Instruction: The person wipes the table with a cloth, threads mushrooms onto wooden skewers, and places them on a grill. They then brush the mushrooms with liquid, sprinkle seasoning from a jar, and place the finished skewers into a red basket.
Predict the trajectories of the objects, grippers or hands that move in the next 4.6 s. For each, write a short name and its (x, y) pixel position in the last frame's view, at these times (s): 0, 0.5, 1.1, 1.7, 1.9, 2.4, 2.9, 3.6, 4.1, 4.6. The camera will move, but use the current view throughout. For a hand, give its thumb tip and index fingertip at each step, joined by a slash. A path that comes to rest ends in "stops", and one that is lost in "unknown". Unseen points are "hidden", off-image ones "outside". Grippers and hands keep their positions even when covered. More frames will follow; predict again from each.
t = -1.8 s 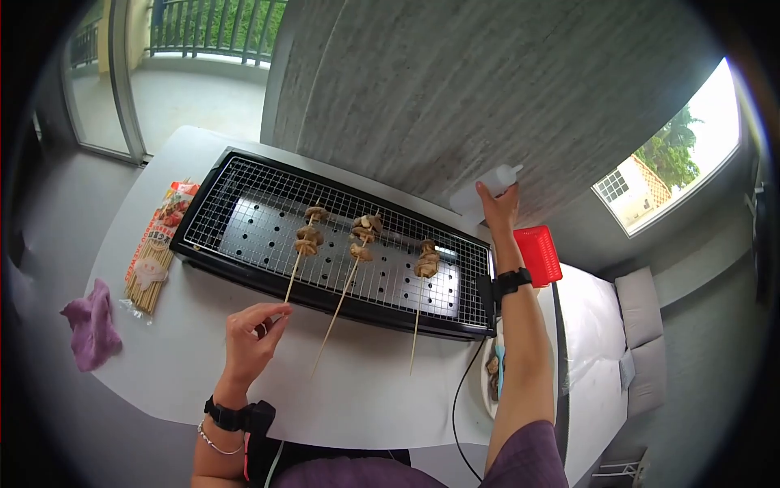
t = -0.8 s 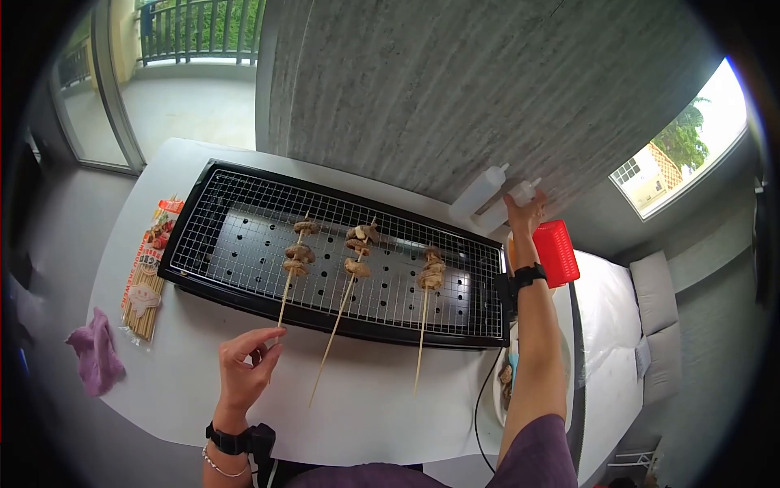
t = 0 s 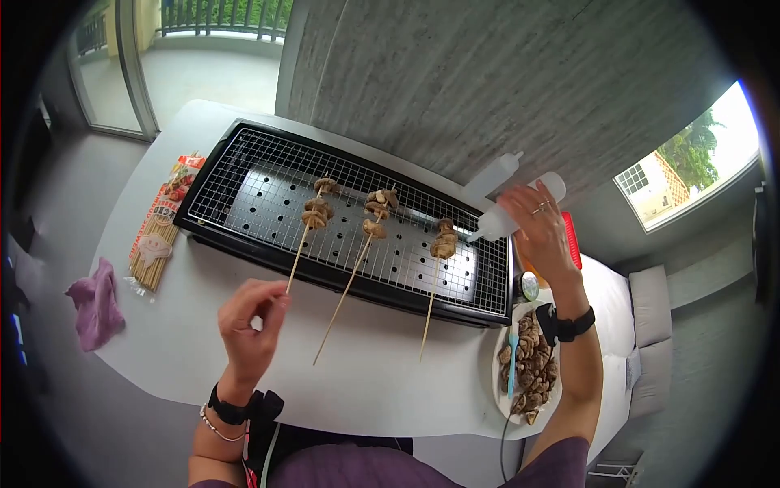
translucent squeeze bottle: (518, 209) (515, 217) (509, 217) (517, 213) (520, 208) (463, 197) (464, 176) (472, 186) (487, 184) (395, 182)
left hand: (277, 294)/(275, 279) (424, 340)/(429, 334) (418, 341)/(421, 341) (419, 339)/(421, 343) (419, 339)/(422, 343) (338, 335)/(338, 316) (336, 336)/(342, 326) (345, 336)/(346, 336) (337, 338)/(325, 324) (260, 287)/(277, 288)
right hand: (525, 223)/(504, 200) (515, 228)/(488, 212) (513, 225)/(488, 206) (519, 220)/(495, 206) (523, 217)/(497, 201) (463, 208)/(436, 190) (460, 186)/(432, 167) (464, 198)/(435, 184) (483, 192)/(460, 170) (389, 194)/(356, 179)

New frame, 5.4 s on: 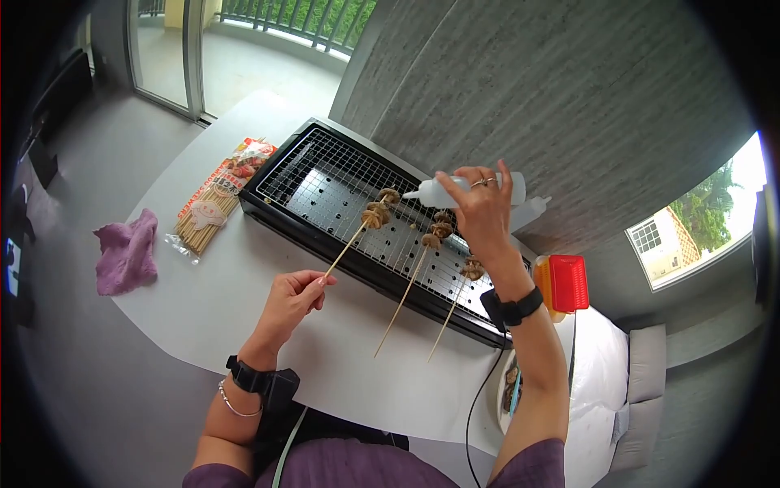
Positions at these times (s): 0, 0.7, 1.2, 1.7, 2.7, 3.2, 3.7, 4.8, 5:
mushroom skewer: (366, 223) (379, 236) (377, 238) (367, 226) (375, 229) stops
translucent squeeze bottle: (468, 192) (483, 188) (454, 197) (573, 204) (543, 229) stops
seasoning jar with green label: (538, 315) (538, 315) (538, 315) (538, 315) (538, 315) (538, 315) (546, 317) (516, 248) (516, 248)
left hand: (325, 278)/(334, 283) (326, 281)/(331, 276) (331, 288)/(331, 291) (330, 284)/(330, 287) (348, 297)/(362, 277) (358, 308)/(354, 263) (348, 300)/(344, 260) (326, 288)/(330, 265) (330, 288)/(333, 266)
right hand: (463, 195)/(442, 176) (470, 194)/(454, 177) (441, 211)/(421, 200) (560, 204)/(587, 193) (545, 240)/(559, 234) (550, 314)/(564, 304) (535, 324)/(560, 311) (517, 265)/(530, 229) (514, 265)/(524, 229)

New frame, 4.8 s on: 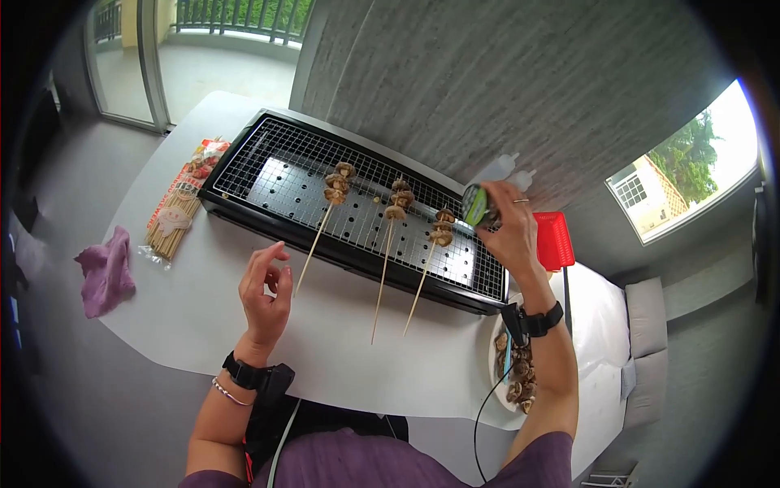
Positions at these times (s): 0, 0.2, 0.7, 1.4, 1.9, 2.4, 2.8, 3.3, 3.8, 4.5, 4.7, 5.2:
seasoning jar with green label: (481, 206) (481, 207) (444, 165) (409, 155) (361, 170) (362, 175) (427, 174) (469, 182) (486, 208) (487, 225) (483, 232) (545, 212)
left hand: (286, 272)/(285, 247) (289, 271)/(288, 248) (306, 283)/(303, 257) (306, 282)/(309, 269) (303, 280)/(307, 268) (299, 281)/(307, 269) (296, 277)/(301, 263) (367, 331)/(371, 313) (401, 339)/(407, 333) (404, 344)/(416, 341) stops
right hand: (485, 224)/(492, 183) (480, 224)/(485, 184) (441, 187)/(436, 145) (406, 175)/(404, 127) (370, 168)/(340, 141) (369, 181)/(346, 150) (424, 193)/(415, 149) (459, 206)/(459, 159) (489, 228)/(485, 190) (494, 242)/(491, 204) (491, 244)/(487, 211) (537, 208)/(563, 203)

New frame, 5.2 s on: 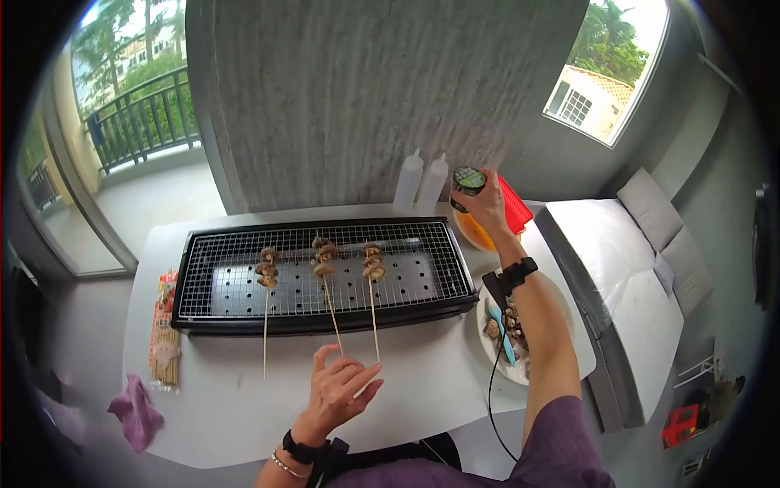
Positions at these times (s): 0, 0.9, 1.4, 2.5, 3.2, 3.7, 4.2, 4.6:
mushroom skewer: (372, 281) (372, 281) (372, 281) (380, 278) (389, 276) (396, 278) (384, 275) (379, 276)
seasoning jar with green label: (468, 188) (481, 256) stops
left hand: (376, 380)/(381, 371) (353, 372)/(362, 366) (335, 356)/(337, 347) (349, 357)/(343, 357) (347, 355)/(340, 347) (350, 356)/(354, 343) (342, 354)/(348, 353) (349, 358)/(347, 360)
right hand: (456, 191)/(481, 169) (475, 269)/(488, 241) (459, 289)/(463, 274) (379, 337)/(383, 347) (384, 335)/(376, 340) (390, 330)/(377, 329) (386, 332)/(376, 331) (382, 333)/(377, 333)

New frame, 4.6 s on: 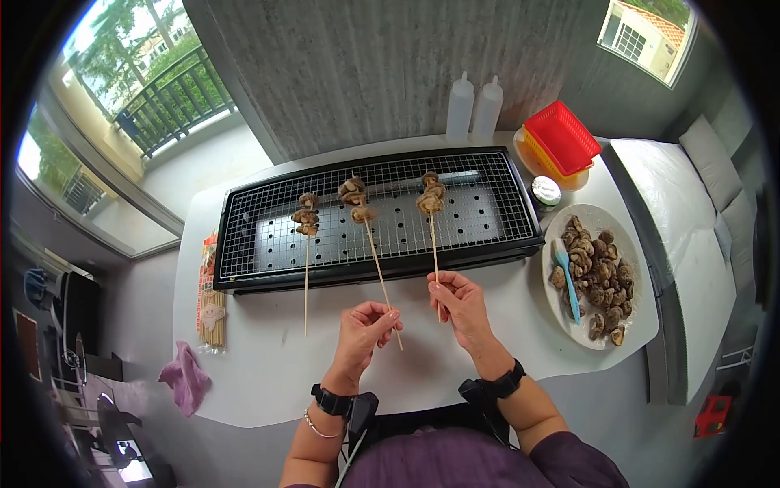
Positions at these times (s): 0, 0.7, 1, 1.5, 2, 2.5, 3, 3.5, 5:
left hand: (396, 311)/(394, 313) (401, 316)/(393, 316) (397, 310)/(400, 307) (388, 306)/(400, 298) (391, 315)/(399, 309) (392, 315)/(398, 310) (394, 315)/(396, 310) (396, 315)/(394, 313) (388, 311)/(399, 305)

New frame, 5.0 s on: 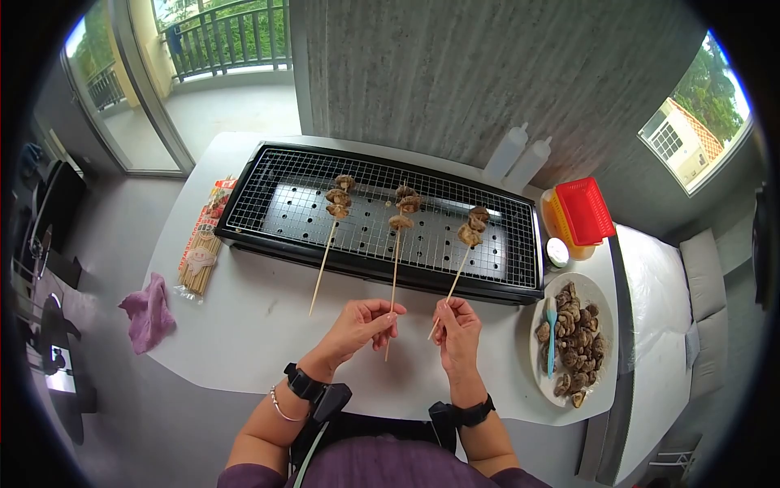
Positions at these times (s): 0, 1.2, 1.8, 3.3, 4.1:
mushroom skewer: (335, 220) (335, 220) (335, 220) (355, 227) (339, 222)
mushroom skewer: (469, 246) (451, 240) (458, 242) stops
left hand: (395, 315)/(404, 312) (403, 319)/(406, 317) (358, 310)/(367, 298) (334, 290)/(349, 295) (314, 286)/(324, 292)
right hand: (442, 303)/(440, 301) (435, 304)/(436, 301) (433, 306)/(433, 298) (470, 298)/(450, 294) (467, 298)/(450, 293)

